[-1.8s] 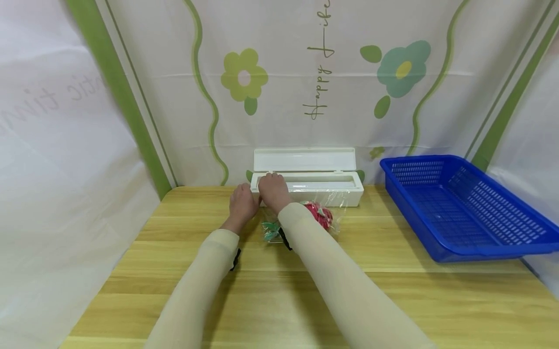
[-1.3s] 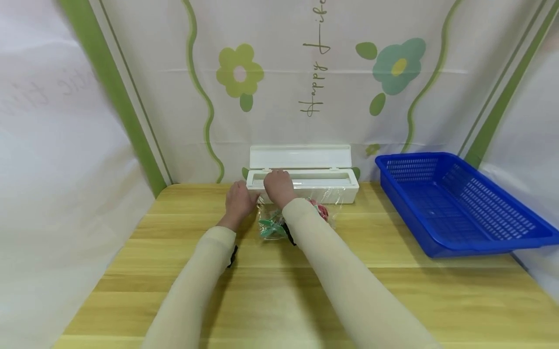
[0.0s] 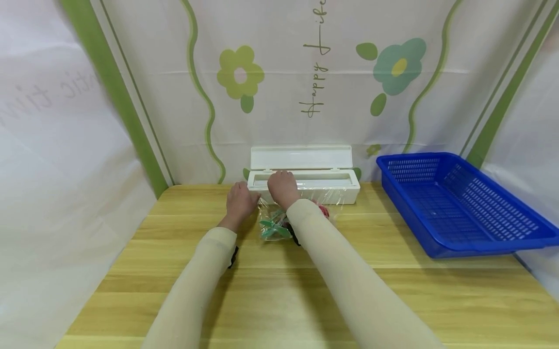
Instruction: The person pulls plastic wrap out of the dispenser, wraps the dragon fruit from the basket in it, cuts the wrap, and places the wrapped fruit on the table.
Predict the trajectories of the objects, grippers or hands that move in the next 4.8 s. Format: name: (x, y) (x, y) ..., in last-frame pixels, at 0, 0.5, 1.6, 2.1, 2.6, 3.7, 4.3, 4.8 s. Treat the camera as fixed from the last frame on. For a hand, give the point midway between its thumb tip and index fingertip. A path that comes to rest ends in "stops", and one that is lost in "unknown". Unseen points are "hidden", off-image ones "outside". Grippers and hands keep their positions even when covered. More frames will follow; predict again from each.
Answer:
right hand: (277, 186) (287, 187) (310, 190) (317, 189) (329, 188) (341, 187) (354, 187) (363, 187)

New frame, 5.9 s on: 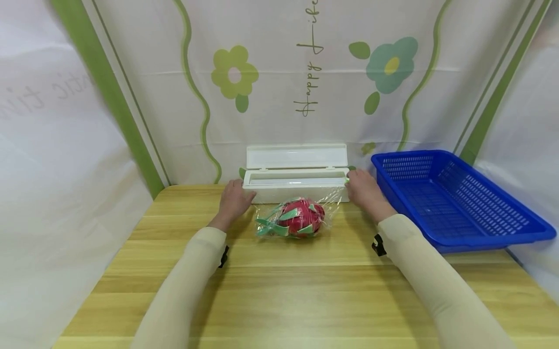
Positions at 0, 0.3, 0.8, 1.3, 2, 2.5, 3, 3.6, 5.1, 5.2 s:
left hand: (247, 187) (251, 188) (258, 194) (260, 196) (259, 197) (255, 197) (253, 205) (250, 211) (280, 218) (281, 219)
right hand: (349, 181) (343, 184) (340, 187) (342, 187) (345, 190) (347, 193) (349, 201) (346, 214) (309, 215) (309, 216)

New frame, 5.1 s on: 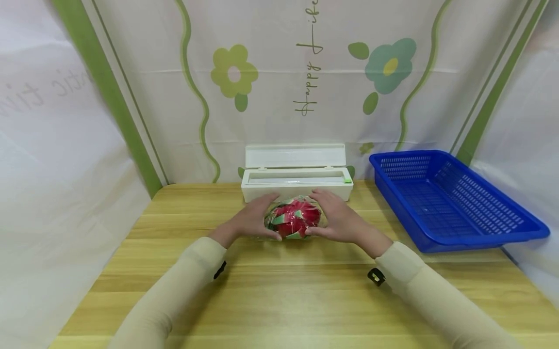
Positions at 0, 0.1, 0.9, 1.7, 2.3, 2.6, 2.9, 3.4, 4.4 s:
left hand: (279, 217) (280, 218) (282, 223) (283, 224) (288, 226) stops
right hand: (309, 215) (308, 215) (308, 216) (316, 216) (322, 212) (323, 212) (327, 209) (327, 210) (327, 218)

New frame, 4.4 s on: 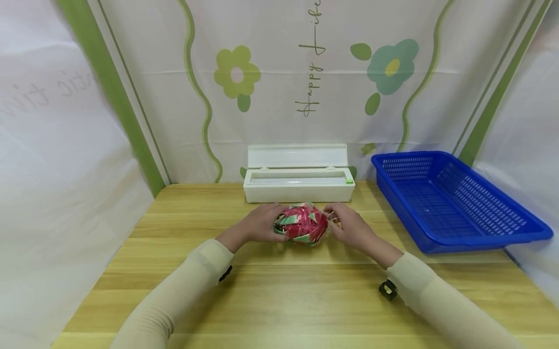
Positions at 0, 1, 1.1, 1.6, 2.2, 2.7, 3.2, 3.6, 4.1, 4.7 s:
left hand: (289, 225) (291, 224) (291, 224) (291, 224) (291, 225) (281, 224) (275, 220) (271, 216) (272, 212) (275, 216)

